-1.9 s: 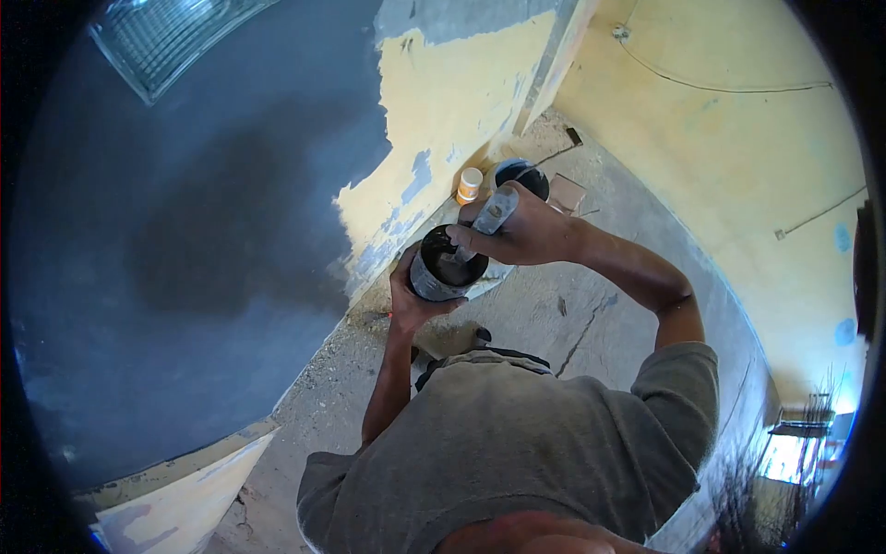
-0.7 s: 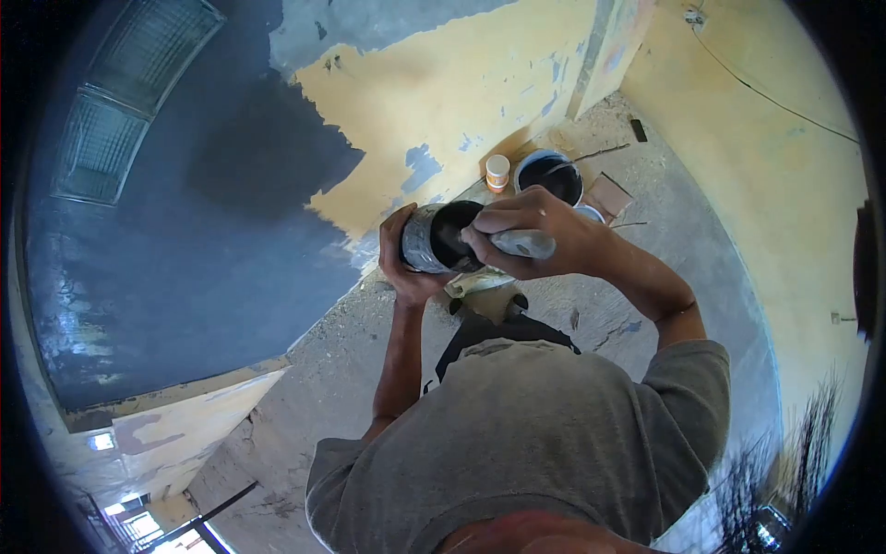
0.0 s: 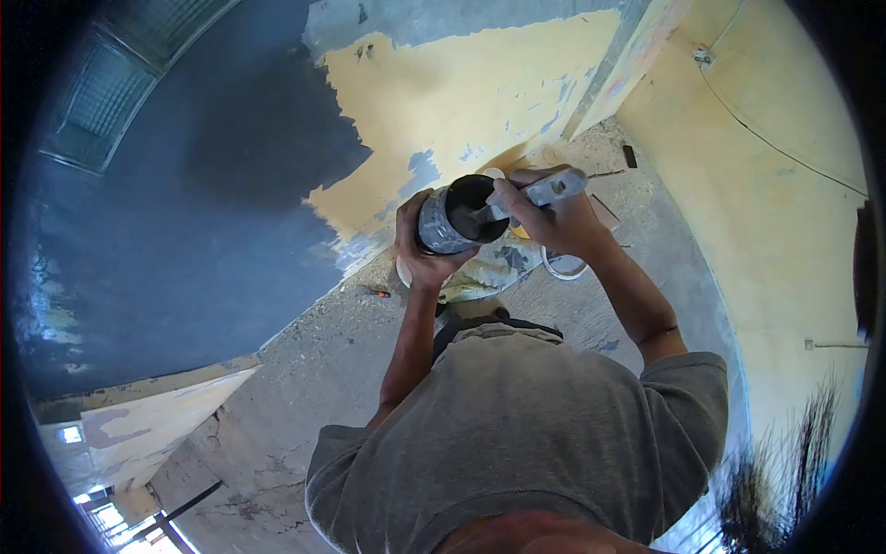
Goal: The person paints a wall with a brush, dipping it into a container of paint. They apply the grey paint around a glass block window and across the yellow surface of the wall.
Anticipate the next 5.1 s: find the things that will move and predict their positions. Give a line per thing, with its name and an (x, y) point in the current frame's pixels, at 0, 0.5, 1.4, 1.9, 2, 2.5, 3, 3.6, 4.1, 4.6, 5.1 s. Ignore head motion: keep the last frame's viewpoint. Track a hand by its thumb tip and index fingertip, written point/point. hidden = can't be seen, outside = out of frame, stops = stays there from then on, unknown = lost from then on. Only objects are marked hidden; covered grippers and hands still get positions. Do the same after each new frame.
grey paint-stained cylindrical container: (460, 216) (429, 198) (441, 187) (451, 177) (452, 177) (439, 175) (382, 117) (359, 148) (344, 185) (339, 222) (326, 245)
wide flat paintbrush: (511, 204) (518, 173) (548, 181) (547, 165) (545, 165) (524, 176) (488, 42) (469, 30) outside (478, 127) (455, 104)
left hand: (478, 239)/(430, 196) (448, 218)/(401, 181) (454, 205)/(416, 172) (469, 206)/(435, 168) (468, 205)/(436, 168) (459, 203)/(426, 165) (406, 142)/(368, 116) (387, 155)/(351, 153) (368, 192)/(335, 188) (362, 227)/(330, 228) (351, 251)/(316, 252)
right hand: (503, 187)/(506, 197) (579, 144)/(561, 159) (619, 159)/(603, 172) (619, 185)/(602, 171) (611, 193)/(597, 177) (585, 221)/(581, 199) (563, 73)/(542, 62) (507, 33)/(492, 33) outside (495, 130)/(487, 130) (471, 105)/(462, 106)

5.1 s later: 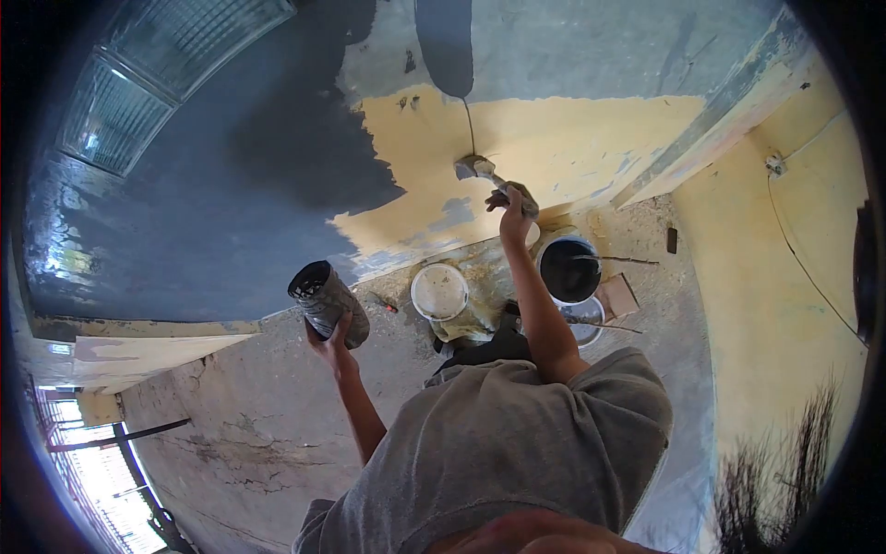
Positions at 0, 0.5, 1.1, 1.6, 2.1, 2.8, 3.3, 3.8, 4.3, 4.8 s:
grey paint-stained cylindrical container: (327, 302) (331, 299) (329, 298) (346, 278) (353, 283) (368, 269) (397, 256) (434, 220) (440, 227) (406, 255)
wide flat paintbrush: (496, 181) (551, 62) (563, 64) (574, 149) (725, 32) (649, 70) (648, 73) (658, 99) (696, 54) (559, 261)
left hand: (347, 317)/(317, 303) (349, 312)/(322, 300) (342, 312)/(319, 303) (363, 294)/(335, 276) (371, 296)/(342, 281) (389, 285)/(356, 271) (418, 271)/(382, 259) (450, 242)/(415, 225) (463, 247)/(426, 225) (430, 273)/(395, 254)
right hand: (512, 188)/(502, 185) (602, 59)/(584, 56) (591, 98)/(572, 86) (597, 153)/(588, 147) (730, 12)/outside (686, 77)/(680, 72) (670, 102)/(661, 92) (686, 102)/(687, 98) (718, 86)/(706, 75) (571, 251)/(568, 253)

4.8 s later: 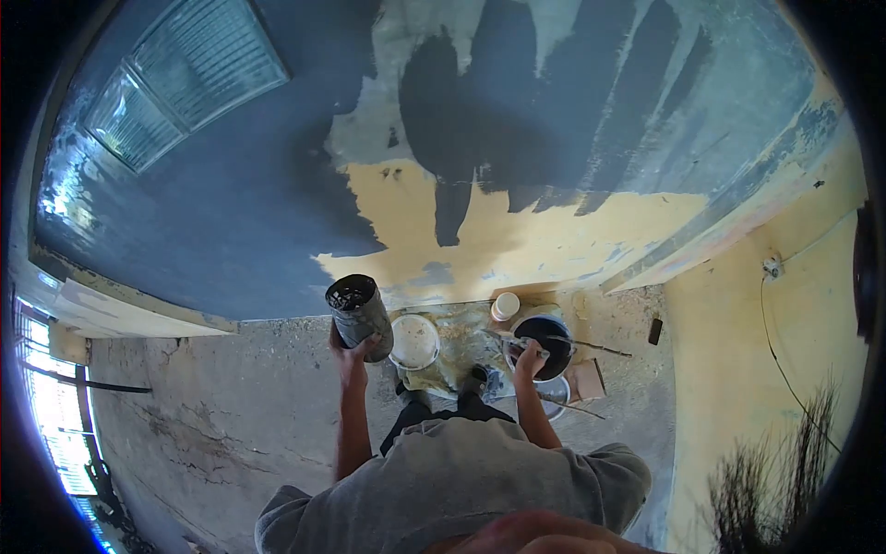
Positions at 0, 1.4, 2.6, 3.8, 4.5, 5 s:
grey paint-stained cylindrical container: (359, 316) (285, 335) (290, 334) (303, 313) (290, 312) (290, 305)
wide flat paintbrush: (518, 343) (413, 255) (492, 334) (364, 104) outside outside
left hand: (375, 338)/(351, 312) (290, 356)/(284, 332) (294, 352)/(290, 328) (307, 339)/(301, 305) (293, 338)/(286, 302) (291, 330)/(281, 299)
right hand: (532, 336)/(528, 337) (443, 277)/(430, 261) (490, 362)/(486, 352) (407, 181)/(406, 131) (240, 58)/(241, 12) (256, 65)/(270, 21)

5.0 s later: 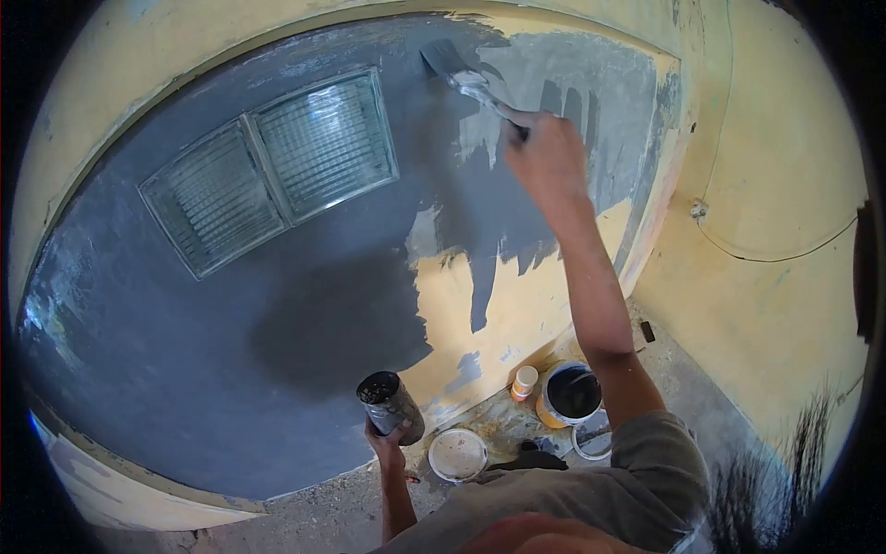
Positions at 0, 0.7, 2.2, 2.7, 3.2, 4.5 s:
grey paint-stained cylindrical container: (390, 406) (399, 418) (412, 418) (417, 420) (413, 428) (403, 430)
wide flat paintbrush: (480, 94) (483, 70) (516, 111) (511, 146) (493, 257) (459, 329)
left hand: (405, 425)/(373, 409) (416, 435)/(390, 413) (431, 436)/(406, 413) (436, 438)/(409, 416) (433, 445)/(405, 424) (423, 448)/(396, 425)
right hand: (518, 130)/(509, 114) (524, 101)/(525, 100) (546, 150)/(552, 147) (540, 157)/(547, 149) (526, 274)/(521, 265) (486, 344)/(487, 343)

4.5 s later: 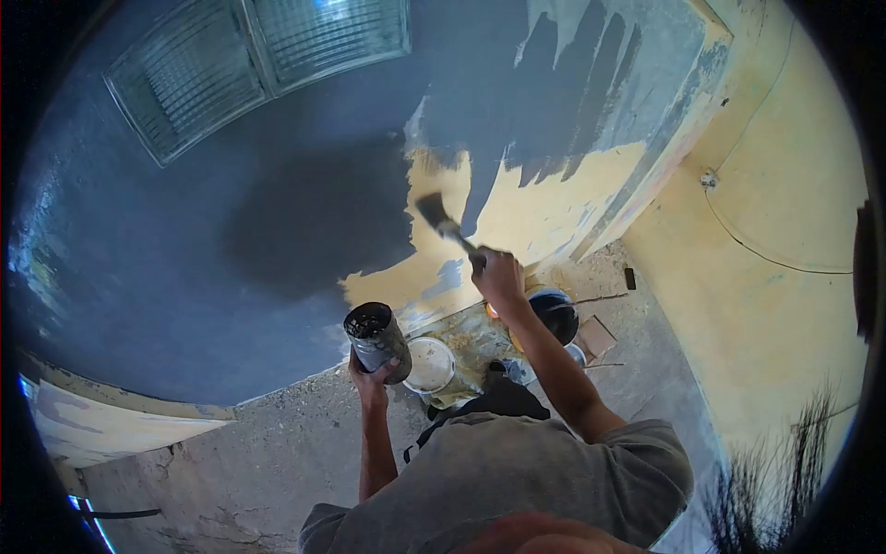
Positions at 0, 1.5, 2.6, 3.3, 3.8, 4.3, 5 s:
grey paint-stained cylindrical container: (377, 341) (364, 343) (352, 346) (361, 342) (366, 343) (350, 352) (349, 358)
wide flat paintbrush: (451, 233) (423, 167) (464, 116) (445, 212) (431, 249) (393, 221) (364, 146)
left hand: (397, 363)/(370, 334) (382, 363)/(359, 337) (370, 362)/(347, 341) (379, 362)/(356, 338) (385, 368)/(360, 341) (366, 368)/(342, 349) (366, 378)/(342, 354)
right hand: (479, 254)/(480, 253) (449, 219)/(454, 207) (496, 169)/(496, 163) (471, 250)/(473, 248) (462, 267)/(464, 263) (428, 249)/(431, 247) (410, 188)/(412, 178)

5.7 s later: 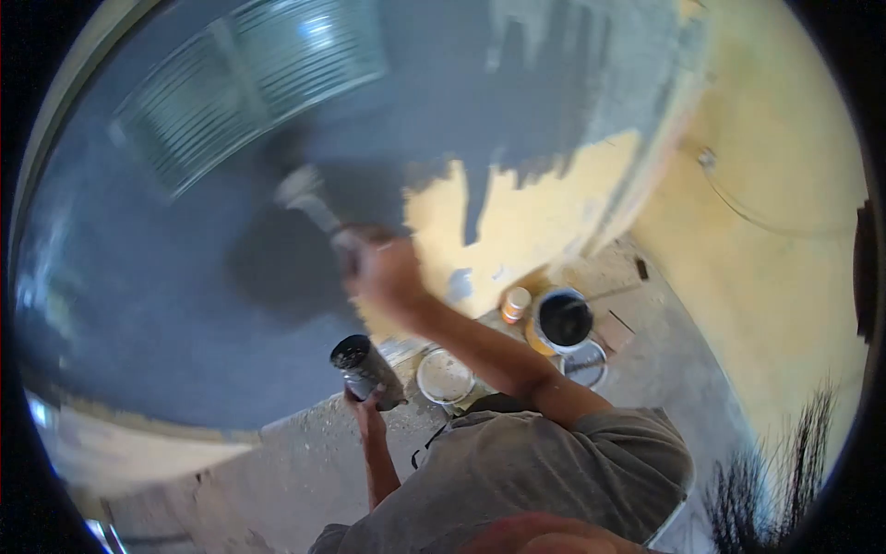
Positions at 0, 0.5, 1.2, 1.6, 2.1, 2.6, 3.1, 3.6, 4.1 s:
grey paint-stained cylindrical container: (365, 371) (407, 351) (457, 306) (527, 328) (652, 381) (715, 399) (708, 398) (706, 391) (723, 399)
wide flat paintbrush: (310, 202) (474, 128) (576, 322) (612, 306) (706, 352) (751, 373) (749, 371) (747, 372) (761, 403)
left hand: (378, 393)/(354, 375) (412, 373)/(389, 352) (458, 331)/(448, 303) (526, 361)/(518, 326) (631, 397)/(624, 366) (664, 395)/(662, 387) (641, 413)/(638, 415) (649, 412)/(646, 413) (667, 387)/(665, 387)
right hand: (348, 256)/(342, 244) (482, 194)/(483, 189) (549, 361)/(562, 367) (565, 390)/(587, 344) (659, 432)/(674, 393) (704, 440)/(712, 403) (697, 437)/(709, 399) (695, 426)/(709, 396) (704, 426)/(722, 405)

